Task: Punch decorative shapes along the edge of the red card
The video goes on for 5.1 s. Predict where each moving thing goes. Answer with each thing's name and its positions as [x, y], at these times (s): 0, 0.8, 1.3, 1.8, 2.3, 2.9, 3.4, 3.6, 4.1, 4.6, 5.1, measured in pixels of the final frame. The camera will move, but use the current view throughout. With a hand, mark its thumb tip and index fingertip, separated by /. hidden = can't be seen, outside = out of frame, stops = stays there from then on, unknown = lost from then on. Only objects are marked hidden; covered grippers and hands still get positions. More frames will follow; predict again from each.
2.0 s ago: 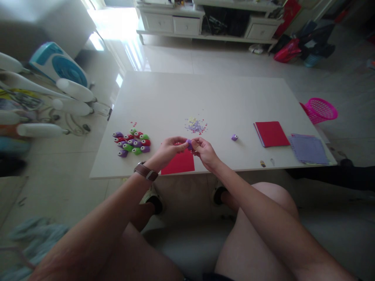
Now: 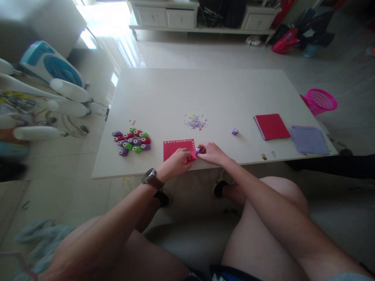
left hand: [188, 163]/[191, 165] [187, 166]/[194, 160] [187, 166]/[193, 159] [186, 166]/[193, 154] [182, 164]/[196, 150] [181, 163]/[195, 152] [181, 162]/[191, 150] [182, 163]/[192, 153] [182, 163]/[191, 156] stops
right hand: [199, 155]/[196, 154] [201, 156]/[197, 155] [198, 155]/[195, 155] [197, 155]/[193, 155] [193, 153]/[195, 150] [194, 154]/[195, 151] [199, 152]/[200, 148] [201, 155]/[199, 149] [208, 152]/[203, 148] [204, 153]/[199, 144] [205, 154]/[199, 149]

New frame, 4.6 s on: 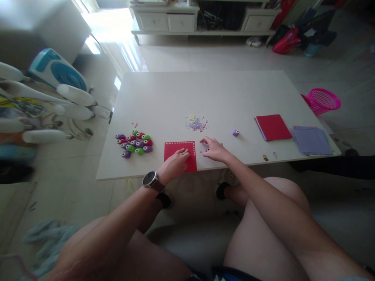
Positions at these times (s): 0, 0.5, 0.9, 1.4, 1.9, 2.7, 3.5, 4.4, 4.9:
purple craft punch: [208, 150] [208, 150] [210, 147] [212, 144] [221, 141] [237, 138] stops
left hand: [185, 164]/[192, 159] [185, 164]/[191, 159] [185, 164]/[191, 159] [185, 164]/[190, 159] [186, 164]/[191, 159] [187, 164]/[193, 158] [191, 164]/[195, 157] [187, 159]/[191, 155] [137, 154]/[142, 150]
right hand: [205, 154]/[200, 145] [206, 155]/[200, 150] [206, 149]/[202, 143] [215, 146]/[210, 146] [228, 140]/[226, 138] [204, 152]/[201, 143] [202, 155]/[199, 144] stops

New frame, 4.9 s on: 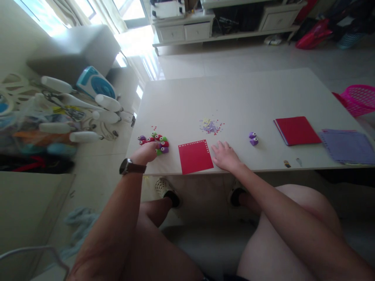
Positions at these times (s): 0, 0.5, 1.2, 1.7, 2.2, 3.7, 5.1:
green craft punch: [158, 151] [160, 157] [193, 157] [205, 151] [213, 148] [211, 151] [208, 153]
left hand: [154, 155]/[159, 150] [156, 164]/[160, 161] [195, 161]/[194, 157] [194, 162]/[199, 155] [200, 170]/[206, 163] [199, 162]/[202, 163] [199, 167]/[203, 155]
right hand: [213, 157]/[212, 149] [214, 157]/[212, 150] [198, 164]/[193, 156] [209, 153]/[203, 151] [216, 151]/[212, 149] [212, 153]/[208, 151] [209, 154]/[207, 151]

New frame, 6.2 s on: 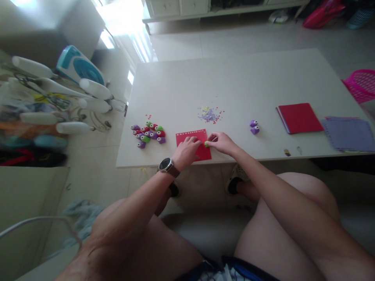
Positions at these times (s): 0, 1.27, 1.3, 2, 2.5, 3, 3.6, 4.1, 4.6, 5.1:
green craft punch: [206, 144] [207, 144] [207, 143] [211, 144] [217, 138] [216, 142] stops
left hand: [199, 158]/[203, 146] [208, 143]/[202, 142] [208, 143]/[202, 142] [196, 155]/[194, 151] [197, 154]/[194, 150] [197, 154]/[194, 150] [197, 154]/[194, 150] [198, 154]/[196, 150] stops
right hand: [206, 143]/[208, 143] [205, 145]/[206, 140] [205, 145]/[206, 140] [211, 143]/[212, 138] [222, 141]/[217, 140] [219, 148]/[211, 142] [213, 145]/[209, 136] [213, 143]/[211, 135] [216, 130]/[215, 128] [218, 143]/[215, 140]

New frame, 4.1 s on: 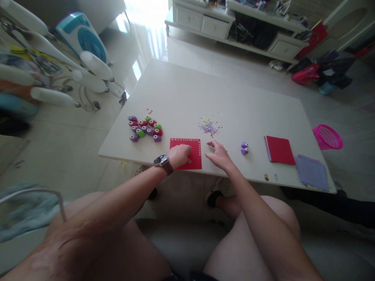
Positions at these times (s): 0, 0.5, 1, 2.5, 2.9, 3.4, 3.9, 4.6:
green craft punch: [212, 152] [212, 152] [213, 154] [245, 153] stops
left hand: [189, 161]/[188, 157] [190, 163]/[189, 159] [190, 162]/[189, 159] [190, 162]/[188, 159] [189, 162]/[188, 160] [190, 162]/[188, 160] [190, 162]/[189, 160] [158, 141]/[160, 138]
right hand: [206, 154]/[206, 146] [211, 143]/[210, 141] [211, 155]/[208, 152] unknown

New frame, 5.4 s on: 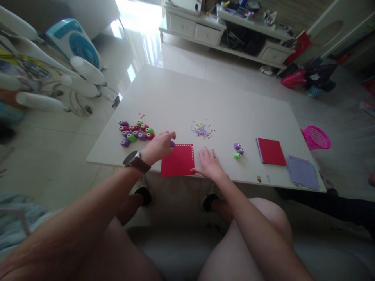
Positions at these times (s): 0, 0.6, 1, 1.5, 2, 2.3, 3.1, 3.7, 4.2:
purple craft punch: [172, 144] [191, 154] [192, 151] [190, 155] [189, 156] [190, 156] [192, 152] [203, 156] [202, 157]
left hand: [169, 146]/[175, 141] [191, 156]/[187, 146] [189, 160]/[191, 148] [191, 160]/[195, 151] [190, 160]/[194, 152] [190, 159]/[193, 152] [187, 158]/[193, 147] [187, 172]/[194, 164] [185, 170]/[191, 165]
right hand: [192, 169]/[198, 151] [187, 158]/[183, 149] [189, 154]/[189, 149] [189, 156]/[184, 150] [189, 156]/[186, 155] [189, 157]/[186, 154] [192, 154]/[188, 149] [204, 159]/[199, 154] [201, 160]/[199, 157]

